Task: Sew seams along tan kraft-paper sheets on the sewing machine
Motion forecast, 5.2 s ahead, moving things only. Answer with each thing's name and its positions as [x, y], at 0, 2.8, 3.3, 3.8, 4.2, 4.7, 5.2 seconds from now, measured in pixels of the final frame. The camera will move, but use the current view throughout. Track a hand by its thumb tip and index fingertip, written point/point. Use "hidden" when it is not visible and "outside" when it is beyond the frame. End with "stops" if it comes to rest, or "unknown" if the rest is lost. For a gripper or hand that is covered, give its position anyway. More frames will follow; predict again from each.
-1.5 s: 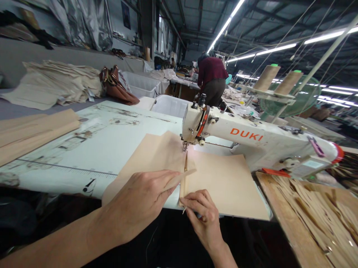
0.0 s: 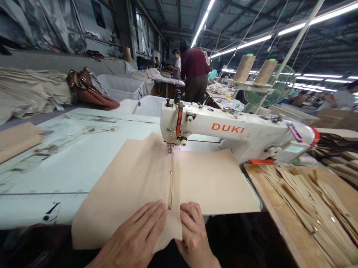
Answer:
tan kraft-paper sheet with zipper: [169, 186] hidden [167, 165] [167, 159] [167, 154] [166, 150] [161, 147]

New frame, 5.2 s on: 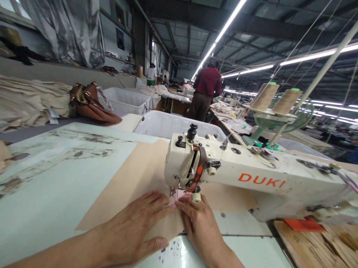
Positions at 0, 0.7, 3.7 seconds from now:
tan kraft-paper sheet with zipper: [162, 190] [159, 180] [201, 244]
left hand: [161, 244]/[175, 206] [165, 241]/[177, 198] [165, 241]/[179, 228]
right hand: [184, 209]/[171, 203] [189, 206]/[176, 195] unknown

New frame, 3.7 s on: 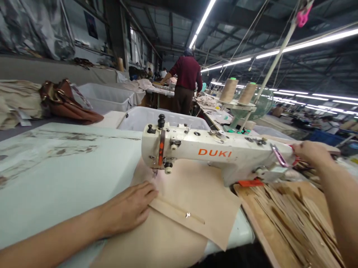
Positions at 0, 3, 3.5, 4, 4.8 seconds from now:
tan kraft-paper sheet with zipper: [176, 205] [178, 179] [178, 179] [178, 178] [172, 175]
left hand: [148, 206]/[159, 197] [145, 181]/[150, 182] [146, 184]/[150, 187] [143, 197]/[150, 190] [143, 206]/[153, 181]

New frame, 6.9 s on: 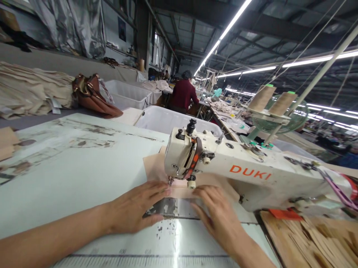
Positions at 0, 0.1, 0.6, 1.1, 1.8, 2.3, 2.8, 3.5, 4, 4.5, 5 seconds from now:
tan kraft-paper sheet with zipper: [187, 188] [187, 186] [189, 182] [189, 183] [193, 185] [192, 185] [208, 255] outside outside [203, 257] [205, 258]
left hand: [160, 217]/[171, 192] [159, 217]/[171, 193] [159, 214]/[173, 192] [158, 212]/[173, 191] [160, 211]/[175, 188] [157, 211]/[170, 195] outside outside outside outside outside

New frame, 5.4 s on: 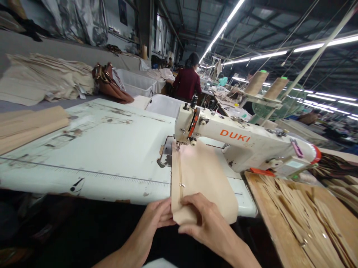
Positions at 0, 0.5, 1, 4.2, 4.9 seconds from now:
tan kraft-paper sheet with zipper: [201, 180] [201, 179] [201, 174] [198, 159] [195, 165]
left hand: [174, 197]/[182, 201] [173, 198]/[171, 208] [173, 187]/[178, 168] [167, 176]/[178, 164] [168, 181]/[178, 162]
right hand: [181, 228]/[182, 206] [178, 213]/[173, 209] [179, 186]/[179, 191] [179, 168]/[173, 161] [183, 153]/[181, 149]

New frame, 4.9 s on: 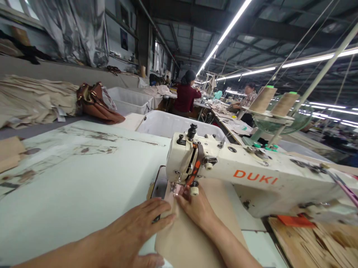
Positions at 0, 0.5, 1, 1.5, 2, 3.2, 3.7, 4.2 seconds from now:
tan kraft-paper sheet with zipper: [199, 220] [198, 231] [203, 211] [203, 204] [202, 201] [205, 200] [202, 201] [200, 209]
left hand: [157, 262]/[174, 219] [155, 259]/[174, 223] [150, 260]/[171, 223] [155, 240]/[174, 206] [160, 233]/[176, 197] [170, 231]/[178, 195] [172, 233]/[178, 197] [168, 230]/[177, 197]

